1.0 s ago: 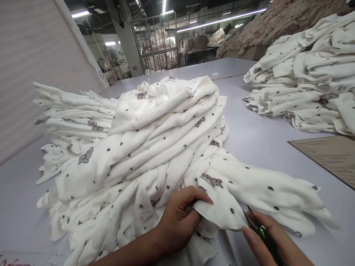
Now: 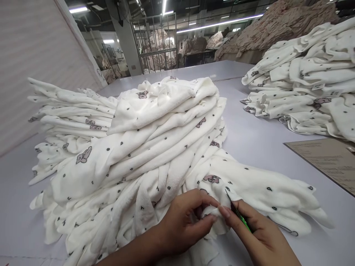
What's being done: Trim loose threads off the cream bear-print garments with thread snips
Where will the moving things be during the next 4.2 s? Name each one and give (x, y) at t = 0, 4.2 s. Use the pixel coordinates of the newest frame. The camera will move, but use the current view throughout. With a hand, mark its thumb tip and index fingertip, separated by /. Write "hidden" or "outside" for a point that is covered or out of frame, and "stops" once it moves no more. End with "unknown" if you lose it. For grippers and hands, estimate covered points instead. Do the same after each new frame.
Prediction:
green thread snips: (239, 214) (298, 248)
left hand: (214, 219)/(220, 209) (210, 223)/(214, 232)
right hand: (219, 205)/(228, 224) (274, 222)/(275, 210)

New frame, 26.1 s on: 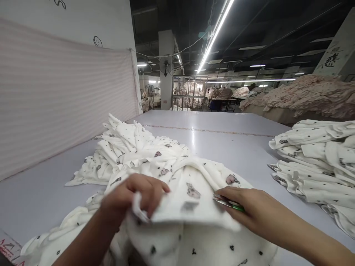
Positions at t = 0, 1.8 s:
cream bear-print garment: (191, 207) (202, 202)
left hand: (151, 203)/(136, 215) (178, 192)/(163, 203)

